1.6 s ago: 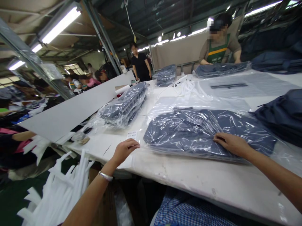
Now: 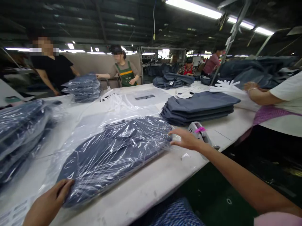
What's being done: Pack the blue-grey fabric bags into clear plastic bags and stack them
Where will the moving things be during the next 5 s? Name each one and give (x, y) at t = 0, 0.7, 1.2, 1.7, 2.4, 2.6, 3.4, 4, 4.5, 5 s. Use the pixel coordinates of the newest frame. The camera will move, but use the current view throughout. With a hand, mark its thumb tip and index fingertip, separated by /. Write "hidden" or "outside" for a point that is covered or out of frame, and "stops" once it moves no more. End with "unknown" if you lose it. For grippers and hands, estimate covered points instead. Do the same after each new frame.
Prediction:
blue-grey fabric bag in clear plastic: (120, 157) (122, 155) (120, 155) (123, 154) (125, 152) (125, 151) (123, 153) (134, 143) (135, 143) (125, 150)
right hand: (171, 144)/(168, 136) (173, 128)/(173, 133) (178, 129)/(174, 132) (170, 130)/(170, 131) (167, 131)/(169, 132) (167, 131)/(169, 131) (168, 128)/(169, 128) (169, 130)/(170, 129) (168, 130)/(170, 129) (167, 131)/(167, 131)

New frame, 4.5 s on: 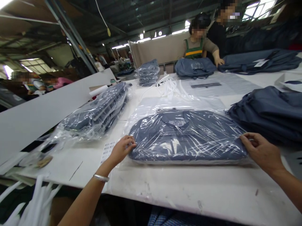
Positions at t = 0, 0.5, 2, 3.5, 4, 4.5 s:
blue-grey fabric bag in clear plastic: (186, 137) (173, 138) (171, 136) hidden hidden (160, 134)
strip of clear tape: hidden hidden hidden outside outside (295, 199)
left hand: (135, 144)/(135, 146) (136, 143)/(134, 142) (147, 148)/(148, 139) unknown
right hand: (242, 138)/(244, 138) (237, 138)/(237, 139) (239, 136)/(241, 136) outside outside outside

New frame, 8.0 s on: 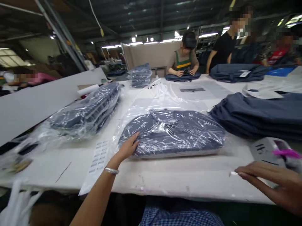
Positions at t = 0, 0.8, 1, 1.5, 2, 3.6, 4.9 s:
blue-grey fabric bag in clear plastic: (171, 133) (170, 133) (169, 133) (169, 133) (175, 133) (181, 109) (185, 149)
strip of clear tape: (233, 174) (137, 141) (136, 142) (137, 139) hidden hidden hidden
left hand: (140, 140)/(140, 132) (134, 141)/(134, 131) (134, 140)/(134, 130) (133, 140)/(134, 131) (133, 140)/(134, 131) (150, 128)/(155, 110) unknown
right hand: (245, 180)/(239, 174) (138, 143)/(142, 142) (138, 143)/(141, 141) (137, 141)/(141, 136) (143, 130)/(148, 132) (176, 114)/(172, 106) (176, 118)/(174, 115)

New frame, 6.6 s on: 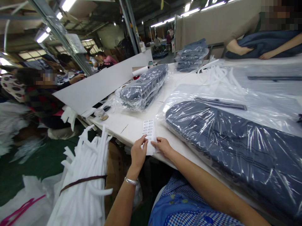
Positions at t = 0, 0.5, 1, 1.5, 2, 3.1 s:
small barcode sticker: hidden hidden (147, 134) (134, 134) (181, 141) (237, 125)
left hand: (146, 142)/(145, 136) (150, 141)/(150, 134) (150, 138)/(147, 132) (137, 132)/(134, 130) (177, 143)/(176, 134) (237, 122)/(234, 111)
right hand: (150, 142)/(151, 141) (151, 142)/(151, 143) (151, 142)/(152, 142) (154, 138)/(154, 135) (183, 146)/(181, 142) (242, 125)/(241, 129)

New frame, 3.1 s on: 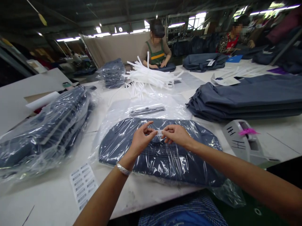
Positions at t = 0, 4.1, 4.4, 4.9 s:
bunch of blue-grey fabric bags with white tag: (248, 93) (248, 93) (248, 93) outside
left hand: (157, 132)/(154, 122) (146, 120)/(147, 114) (232, 101)/(237, 96) (235, 101)/(242, 91)
right hand: (162, 132)/(163, 135) (229, 113)/(224, 110) (266, 99)/(262, 101) (259, 90)/(262, 94)

